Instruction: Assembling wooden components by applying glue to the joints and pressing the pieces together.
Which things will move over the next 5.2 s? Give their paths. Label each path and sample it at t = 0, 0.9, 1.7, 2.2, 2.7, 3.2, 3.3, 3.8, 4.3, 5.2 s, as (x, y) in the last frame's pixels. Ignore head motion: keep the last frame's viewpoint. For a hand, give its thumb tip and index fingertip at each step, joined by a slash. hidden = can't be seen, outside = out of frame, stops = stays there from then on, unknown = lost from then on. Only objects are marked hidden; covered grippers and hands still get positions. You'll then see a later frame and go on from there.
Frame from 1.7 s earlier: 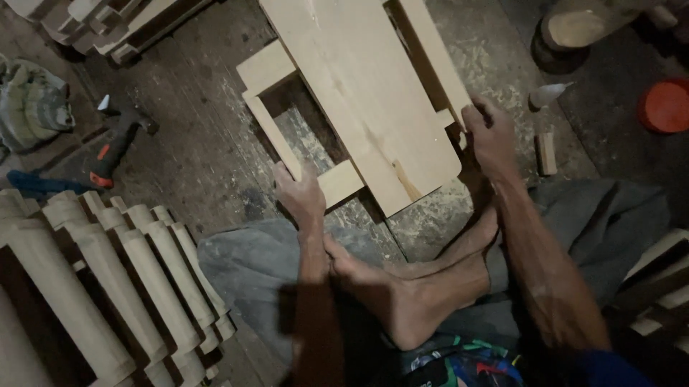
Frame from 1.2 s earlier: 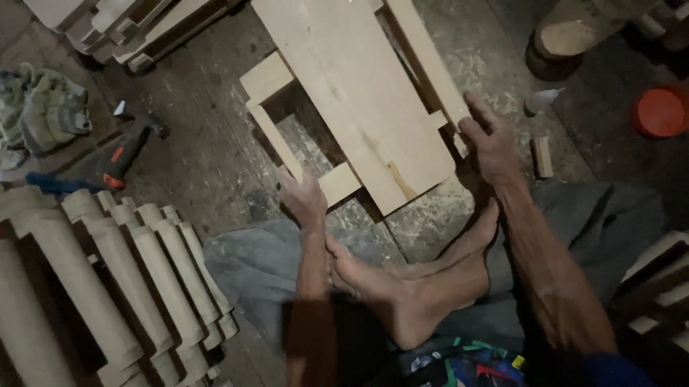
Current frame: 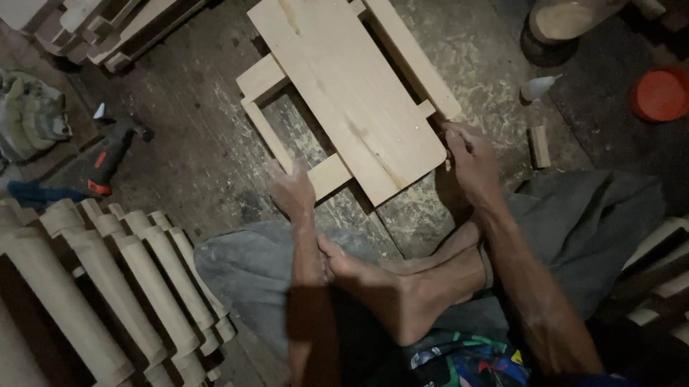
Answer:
left hand: (295, 162)/(290, 166) (293, 159)/(289, 166) (382, 127)/(380, 124) (350, 128)/(348, 113) (309, 161)/(284, 166) (298, 153)/(288, 163) (292, 153)/(286, 164) (286, 159)/(281, 168) (287, 158)/(280, 168) (294, 159)/(286, 167)
right hand: (454, 126)/(444, 122) (446, 131)/(443, 146) (476, 111)/(472, 108) (475, 115)/(471, 114) (604, 112)/(617, 98) unknown

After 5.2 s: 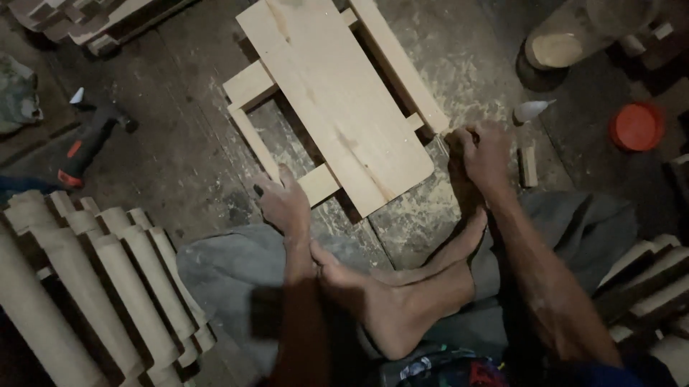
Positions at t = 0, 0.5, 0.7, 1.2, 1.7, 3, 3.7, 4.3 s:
right hand: (464, 125)/(462, 132) (462, 152)/(461, 176) (452, 174)/(454, 191) (412, 186)/(411, 190) (403, 197)/(404, 194) (393, 176)/(398, 179) (480, 153)/(483, 157) (450, 155)/(465, 121)

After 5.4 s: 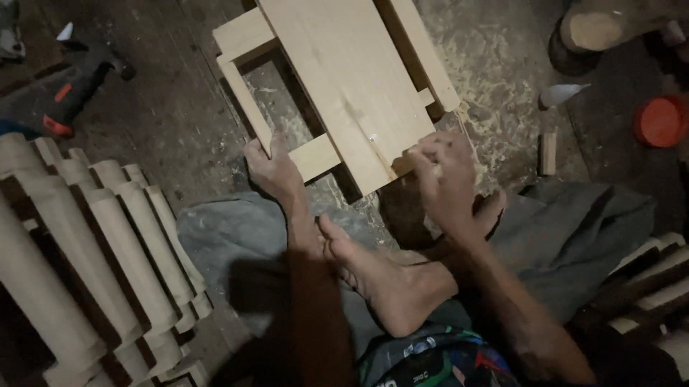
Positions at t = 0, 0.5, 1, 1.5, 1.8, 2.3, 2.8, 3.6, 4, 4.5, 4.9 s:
small wooden sanding block: (548, 154) (548, 154) (548, 154) (542, 147) (520, 139) (453, 166) (418, 173) (403, 172) (385, 182) (392, 174) (397, 170)
right hand: (410, 149)/(412, 152) (389, 169)/(392, 169) (389, 171)/(389, 169) (540, 145)/(551, 154) (516, 141)/(524, 142) (466, 163)/(452, 155) (416, 182)/(433, 168) (406, 186)/(417, 180) (392, 192)/(396, 176) (405, 184)/(413, 173) (402, 188)/(406, 170)

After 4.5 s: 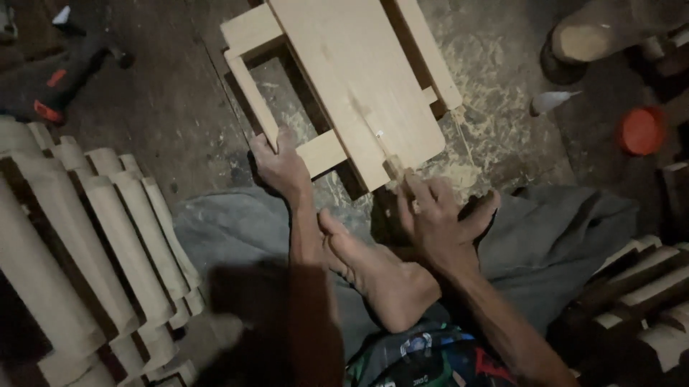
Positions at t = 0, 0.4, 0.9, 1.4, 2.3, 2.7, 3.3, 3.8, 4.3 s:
small wooden sanding block: (397, 172) (403, 168) (400, 176) (390, 165) (386, 163) (391, 179) (412, 207) (391, 156) (404, 196)
right hand: (408, 183)/(418, 172) (407, 186)/(412, 168) (408, 196)/(413, 173) (393, 182)/(400, 173) (401, 176)/(398, 157) (402, 196)/(402, 182) (418, 214)/(420, 213) (387, 187)/(396, 162) (406, 205)/(408, 185)

